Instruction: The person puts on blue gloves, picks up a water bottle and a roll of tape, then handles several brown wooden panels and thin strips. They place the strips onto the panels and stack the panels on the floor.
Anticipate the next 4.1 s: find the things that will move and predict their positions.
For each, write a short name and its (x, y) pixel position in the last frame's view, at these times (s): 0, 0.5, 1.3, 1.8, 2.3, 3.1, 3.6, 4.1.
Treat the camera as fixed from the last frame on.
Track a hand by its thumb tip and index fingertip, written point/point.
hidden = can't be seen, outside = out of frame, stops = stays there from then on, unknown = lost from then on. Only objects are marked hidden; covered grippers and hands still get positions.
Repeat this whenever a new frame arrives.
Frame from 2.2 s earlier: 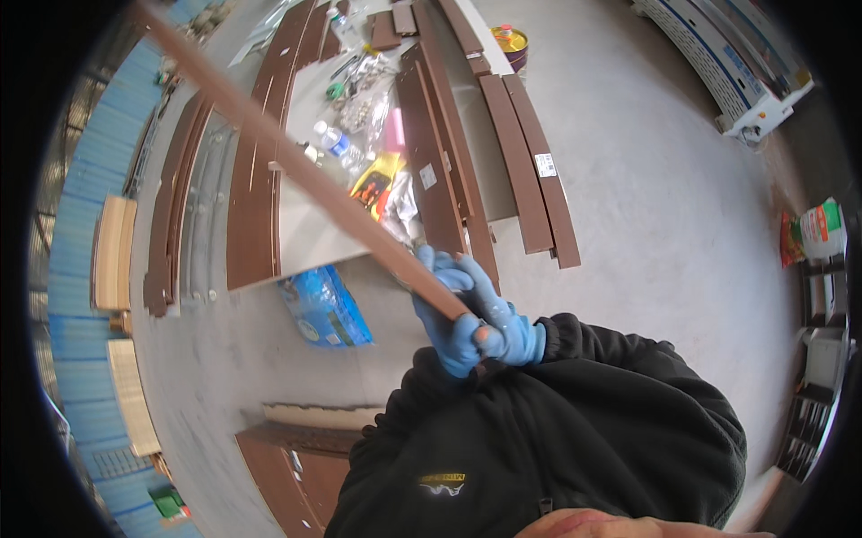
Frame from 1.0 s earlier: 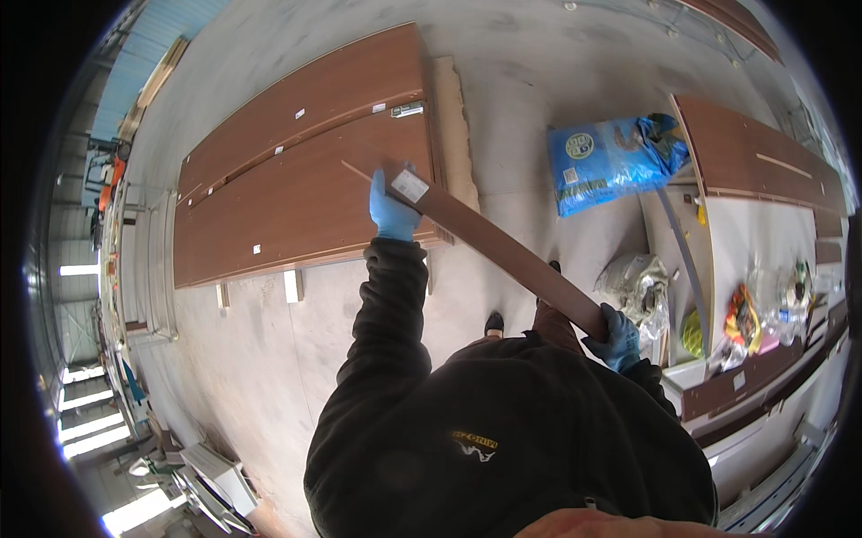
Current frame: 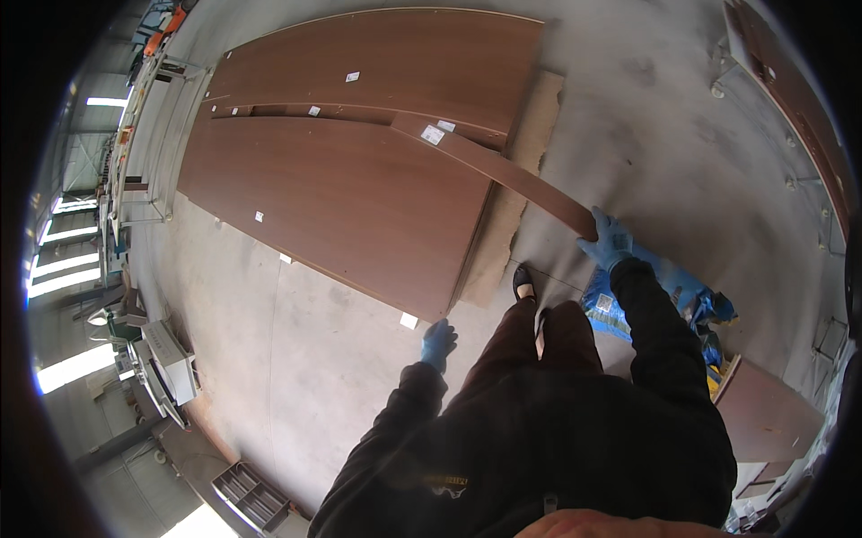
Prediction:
short brown wooden strip with white label: (501, 169) (465, 134) (436, 133) (428, 135) stops
left hand: (444, 320)/(448, 321) (465, 328)/(467, 330) (498, 310)/(502, 317) (507, 297)/(510, 301) (510, 295)/(512, 300) (508, 288)/(511, 294) (515, 303)/(518, 309) (518, 295)/(521, 300)
right hand: (582, 243)/(596, 209) (547, 173)/(549, 143) (513, 157)/(525, 130) (514, 160)/(528, 151) (502, 156)/(520, 149) (529, 174)/(532, 170) (503, 169)/(505, 171) (502, 168)/(501, 169)

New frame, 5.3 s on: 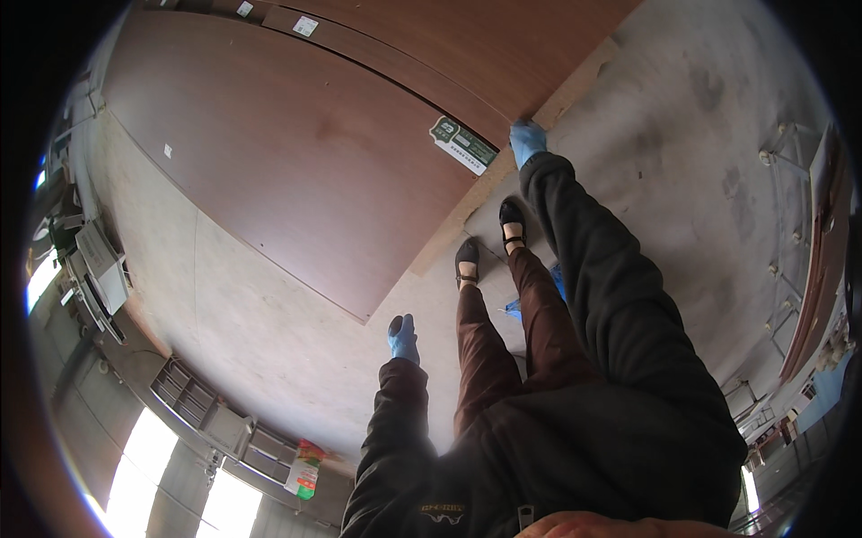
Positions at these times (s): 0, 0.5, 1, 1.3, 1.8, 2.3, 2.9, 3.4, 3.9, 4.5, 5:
short brown wooden strip with white label: (396, 63) (393, 66) (388, 68) (385, 69) (370, 75) stops
large brown wooden panel: (424, 13) (424, 13) (424, 13) (424, 13) (424, 13) outside outside outside outside outside outside
left hand: (409, 314)/(403, 316) (413, 307)/(409, 305) (413, 300)/(410, 299) (418, 288)/(407, 286) (520, 161)/(496, 125) (538, 105)/(499, 75) (534, 114)/(495, 79) (533, 108)/(498, 77) (537, 108)/(498, 78) (547, 108)/(493, 95) (549, 103)/(492, 93)
right hand: (515, 119)/(511, 129) (510, 121)/(510, 131) (505, 119)/(507, 131) (503, 123)/(509, 130) (614, 81)/(626, 60) (597, 16)/(598, 37) (593, 23)/(591, 43) (598, 24)/(595, 43) (603, 22)/(616, 37) outside outside

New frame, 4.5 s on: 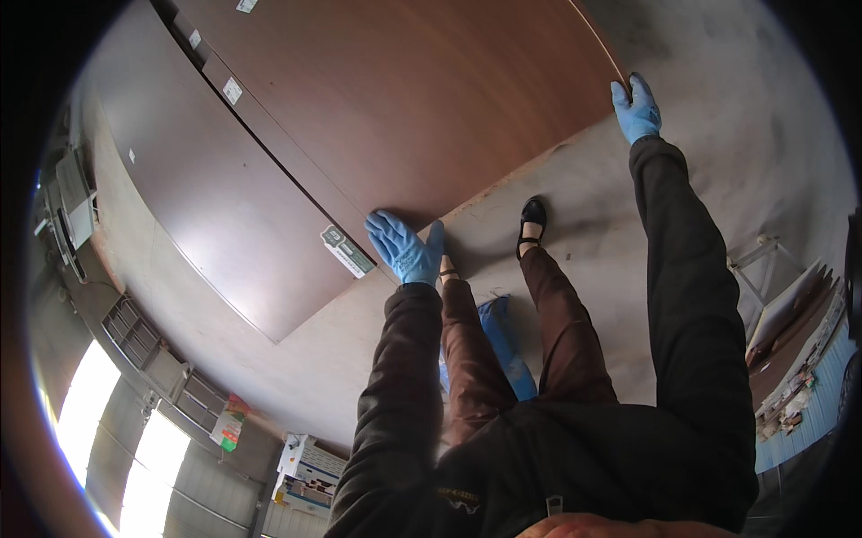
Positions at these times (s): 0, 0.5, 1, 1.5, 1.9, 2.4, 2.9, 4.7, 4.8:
large brown wooden panel: (364, 47) (376, 67) (400, 61) (390, 57) (387, 55) (391, 55) (394, 53) (384, 44) (378, 48)
left hand: (438, 225)/(381, 210) (443, 218)/(379, 211) (434, 213)/(378, 212) (427, 208)/(387, 215) (426, 208)/(386, 215) (426, 208)/(388, 216) (429, 209)/(392, 214) (430, 211)/(398, 211) (436, 210)/(400, 211)
right hand: (612, 82)/(631, 74) (610, 76)/(626, 69) (611, 74)/(622, 62) (618, 64)/(624, 52) (620, 62)/(625, 51) (623, 66)/(627, 54) (626, 66)/(628, 52) (613, 90)/(619, 67) (621, 81)/(625, 60)

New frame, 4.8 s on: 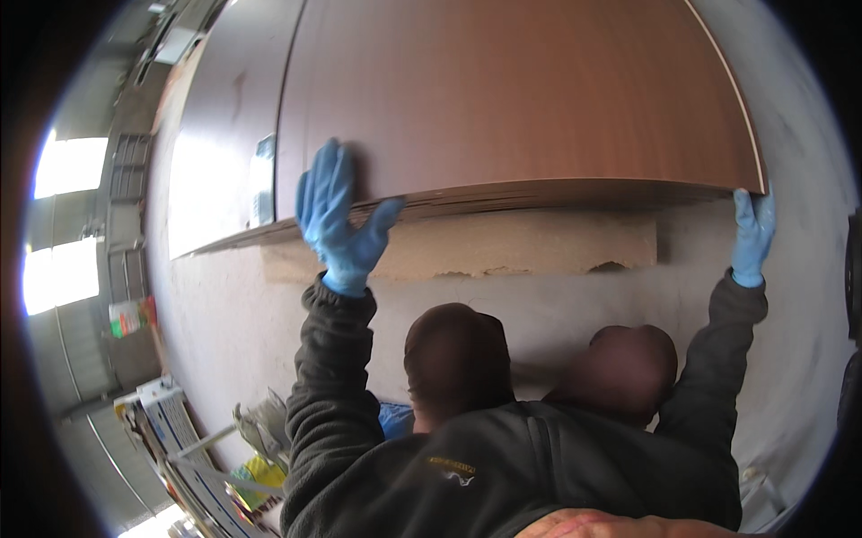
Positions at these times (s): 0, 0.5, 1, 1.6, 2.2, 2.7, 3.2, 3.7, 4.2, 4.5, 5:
left hand: (404, 197)/(351, 149) (457, 314)/(431, 262) (432, 381)/(428, 353) (280, 472)/(296, 467) (141, 423)/(151, 418) (155, 444)/(165, 442) (146, 451)/(154, 452) (137, 448)/(143, 455) (163, 468)/(173, 490) (164, 469)/(175, 491) (169, 472)/(178, 491)
right hand: (743, 186)/(751, 166) (728, 175)/(760, 121) (530, 182)/(538, 92) (231, 387)/(266, 321) (195, 283)/(231, 254) (131, 333)/(140, 318) (130, 405)/(135, 397) (122, 418)/(123, 421) (145, 429)/(152, 424) (144, 426)/(151, 423) (141, 429)/(143, 421)

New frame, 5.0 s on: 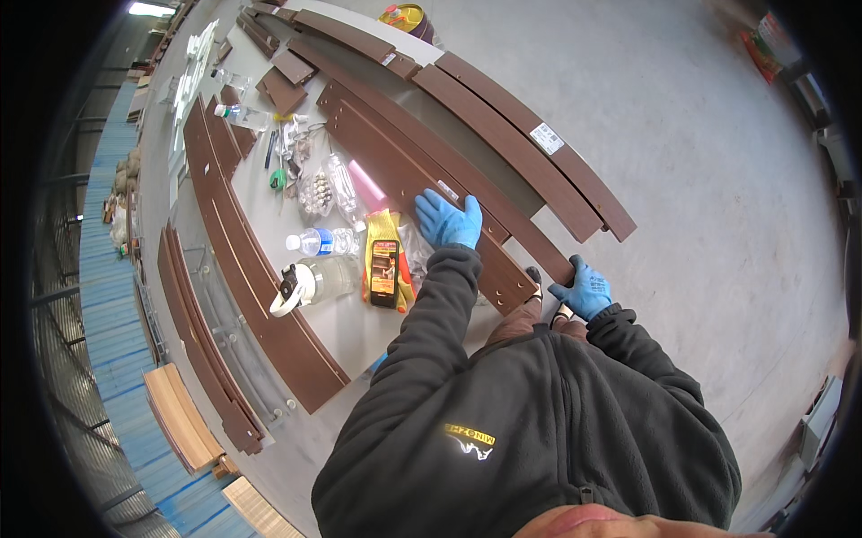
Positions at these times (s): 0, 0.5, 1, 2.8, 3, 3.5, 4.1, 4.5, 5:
long brown wooden strip with white label: (438, 155) (412, 138) (408, 132) (681, 526) outside outside outside outside (493, 532)
left hand: (469, 199)/(424, 192) (449, 172)/(451, 174) (462, 170)/(464, 160) (686, 502)/(684, 501) (661, 526)/(659, 523) outside outside outside (504, 531)/(492, 523)
right hand: (552, 288)/(574, 269) (551, 299)/(572, 281) (555, 314)/(579, 285) (592, 501)/(583, 505) (577, 503)/(566, 512) (608, 513)/(595, 513) (608, 495)/(603, 490) (614, 503)/(607, 497) (653, 461)/(651, 441)

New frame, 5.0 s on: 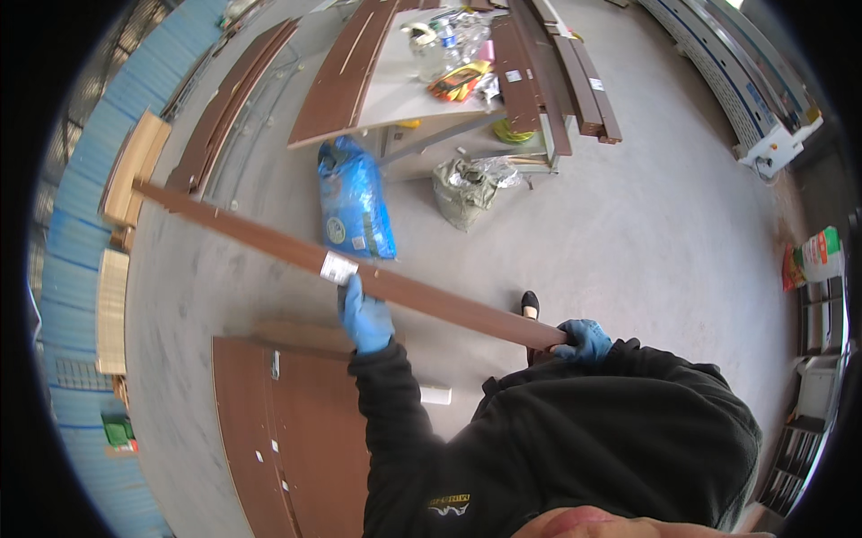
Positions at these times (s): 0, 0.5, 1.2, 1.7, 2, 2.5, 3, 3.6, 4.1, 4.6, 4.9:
long brown wooden strip with white label: (343, 270) (493, 112) (544, 107) (538, 92) (532, 89) (521, 84) (499, 91) (495, 90) (487, 104) stops
left hand: (353, 281)/(351, 266) (521, 99)/(524, 97) (550, 83)/(549, 93) (542, 84)/(541, 88) (535, 110)/(534, 111) (538, 123)/(524, 115) (514, 180)/(530, 205) (507, 169)/(520, 187) (539, 108)/(521, 129) (545, 33)/(531, 39) (538, 17)/(524, 19)
right hand: (554, 351)/(558, 334) (597, 267)/(600, 271) (572, 209)/(575, 220) (562, 162)/(570, 176) (556, 158)/(568, 169) (567, 163)/(575, 163) (636, 178)/(631, 182) (650, 142)/(646, 145) (652, 87)/(649, 91) (578, 5)/(574, 9) outside

